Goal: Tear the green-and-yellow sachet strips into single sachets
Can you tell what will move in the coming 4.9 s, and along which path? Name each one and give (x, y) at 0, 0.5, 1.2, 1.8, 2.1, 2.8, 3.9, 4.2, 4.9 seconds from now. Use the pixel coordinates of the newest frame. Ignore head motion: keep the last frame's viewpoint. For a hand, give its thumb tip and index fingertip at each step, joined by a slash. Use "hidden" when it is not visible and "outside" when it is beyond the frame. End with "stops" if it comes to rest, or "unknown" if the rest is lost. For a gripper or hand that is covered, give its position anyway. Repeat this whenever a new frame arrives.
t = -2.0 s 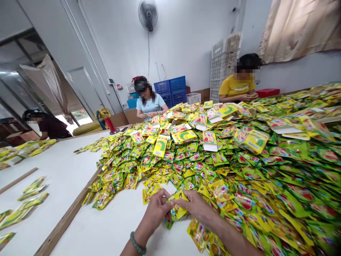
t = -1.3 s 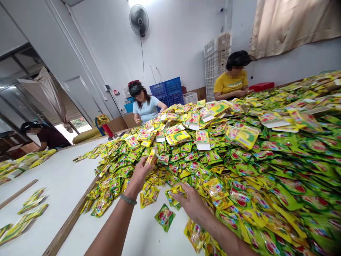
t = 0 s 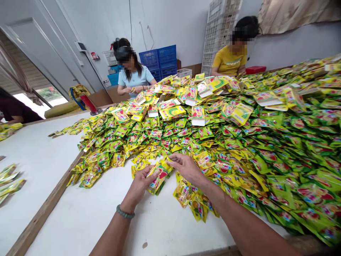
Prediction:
yellow candy box: (158, 178) (156, 180) (18, 178) (8, 188) stops
green sachet: hidden hidden (168, 169) (164, 174) (164, 169) (161, 167) (162, 171) (161, 172) (165, 162)
yellow sachet: (139, 169) (139, 169) (139, 169) (139, 169) (144, 166) (153, 167) (154, 177) (152, 174) (155, 169)
left hand: (161, 174)/(163, 169) (159, 172)/(161, 169) (58, 165)/(28, 165) (157, 178)/(151, 177) (143, 171)/(145, 162) (157, 170)/(156, 168) (154, 171)/(155, 174) (159, 174)/(158, 173) (156, 172)/(154, 167)
right hand: (168, 163)/(167, 164) (161, 171)/(161, 164) (177, 156)/(174, 153) (174, 177)/(164, 171) (172, 174)/(163, 168) (165, 169)/(164, 167) (164, 170)/(167, 172) (162, 170)/(167, 170) (166, 161)/(170, 162)

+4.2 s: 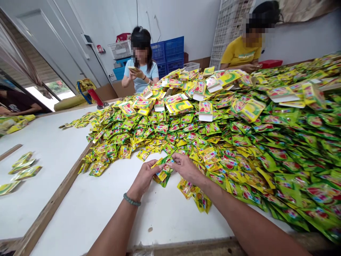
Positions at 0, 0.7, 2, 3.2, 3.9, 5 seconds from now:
yellow candy box: (127, 109) (127, 109) (124, 102) (166, 174) stops
green sachet: (167, 164) (171, 155) (172, 157) (178, 160) (174, 157) (174, 157)
left hand: (165, 166)/(164, 166) (162, 164)/(160, 160) (132, 104)/(124, 105) (166, 166)/(166, 167) (170, 169)/(168, 162) (167, 169)/(168, 163)
right hand: (168, 163)/(172, 163) (172, 154)/(176, 156) (172, 158)/(171, 158) (174, 161)/(174, 157) (173, 157)/(178, 158) (173, 157)/(179, 157)

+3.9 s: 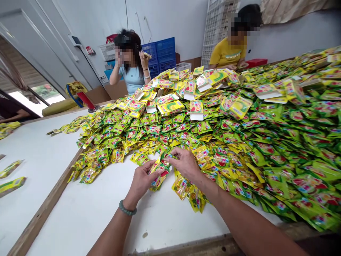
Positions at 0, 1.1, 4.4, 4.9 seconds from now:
yellow candy box: (158, 176) (158, 176) (119, 179) outside
left hand: (162, 171)/(161, 163) (160, 171)/(161, 164) (118, 171)/(119, 175) (122, 154)/(118, 158)
right hand: (165, 158)/(170, 159) (165, 159)/(172, 158) (166, 156)/(168, 149) (153, 192)/(148, 185)

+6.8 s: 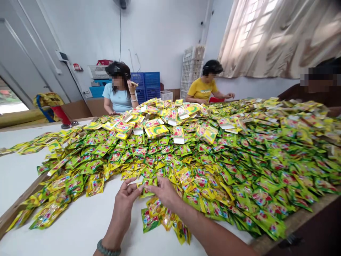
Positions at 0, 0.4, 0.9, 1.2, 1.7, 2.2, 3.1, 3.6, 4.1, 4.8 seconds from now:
yellow candy box: (178, 134) (178, 131) (134, 195) (139, 201) (140, 196) (141, 194) (137, 196) outside outside hidden
green sachet: (150, 220) (150, 220) (150, 220) (150, 220) (150, 220) (150, 220) (150, 220) (150, 220) (134, 214) (142, 198)
yellow sachet: hidden hidden hidden hidden hidden hidden hidden (147, 210) (147, 191) (141, 190)
green-and-yellow sachets: (148, 186) (148, 186) (148, 186) (148, 186) (153, 180) (151, 180) hidden hidden hidden hidden
left hand: (143, 187)/(137, 179) (133, 185)/(132, 186) (127, 192)/(122, 176) (139, 196)/(138, 195) (136, 192)/(135, 190) (139, 190)/(138, 187) (140, 191)/(136, 183) (108, 211)/(100, 207) (142, 205)/(136, 200) (145, 189)/(139, 187)

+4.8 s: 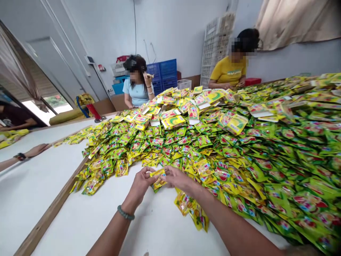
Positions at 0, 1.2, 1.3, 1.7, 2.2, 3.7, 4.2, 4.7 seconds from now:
yellow candy box: (174, 122) (157, 172) (157, 171) (160, 176) (159, 181) (155, 191) hidden hidden
yellow candy box: (170, 114) (176, 155) (176, 158) (173, 170) (173, 170) (173, 170) (165, 177) (123, 179)
green sachet: (159, 181) (169, 182) (169, 171) (170, 170) (171, 168) hidden hidden hidden
yellow sachet: (159, 176) (167, 171) (167, 166) (173, 158) (171, 164) hidden hidden hidden
left hand: (162, 175)/(157, 173) (148, 168)/(152, 168) (153, 171)/(156, 166) (159, 178)/(161, 174) (156, 177)/(159, 177) (160, 181)/(161, 179) unknown
right hand: (160, 178)/(159, 173) (163, 171)/(160, 167) (163, 169)/(159, 166) (171, 159)/(172, 163) (170, 165)/(180, 170) (157, 177)/(155, 168) (169, 183)/(165, 167) (138, 185)/(139, 187)

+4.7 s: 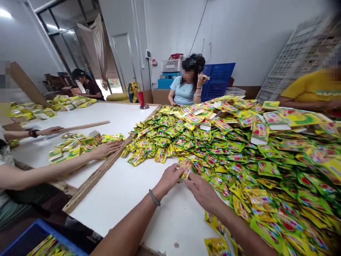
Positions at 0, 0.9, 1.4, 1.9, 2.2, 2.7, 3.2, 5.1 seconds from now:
yellow candy box: (185, 170) (152, 157) (170, 169) (184, 177) (186, 179) (191, 189) (195, 187) hidden
green-and-yellow sachets: hidden hidden (194, 175) (206, 175) (205, 174) (203, 181) (203, 175) hidden
left hand: (185, 168)/(185, 172) (164, 156)/(163, 152) (176, 167)/(171, 163) (182, 173)/(177, 168) (185, 191)/(180, 172) (191, 187)/(192, 185) (193, 184)/(193, 179) (150, 161)/(147, 163)
right hand: (185, 180)/(181, 182) (163, 172)/(163, 167) (194, 175)/(198, 177) (205, 173)/(205, 170) (205, 174)/(205, 170) (201, 180)/(198, 175) (202, 169)/(203, 174) (199, 184)/(202, 178)

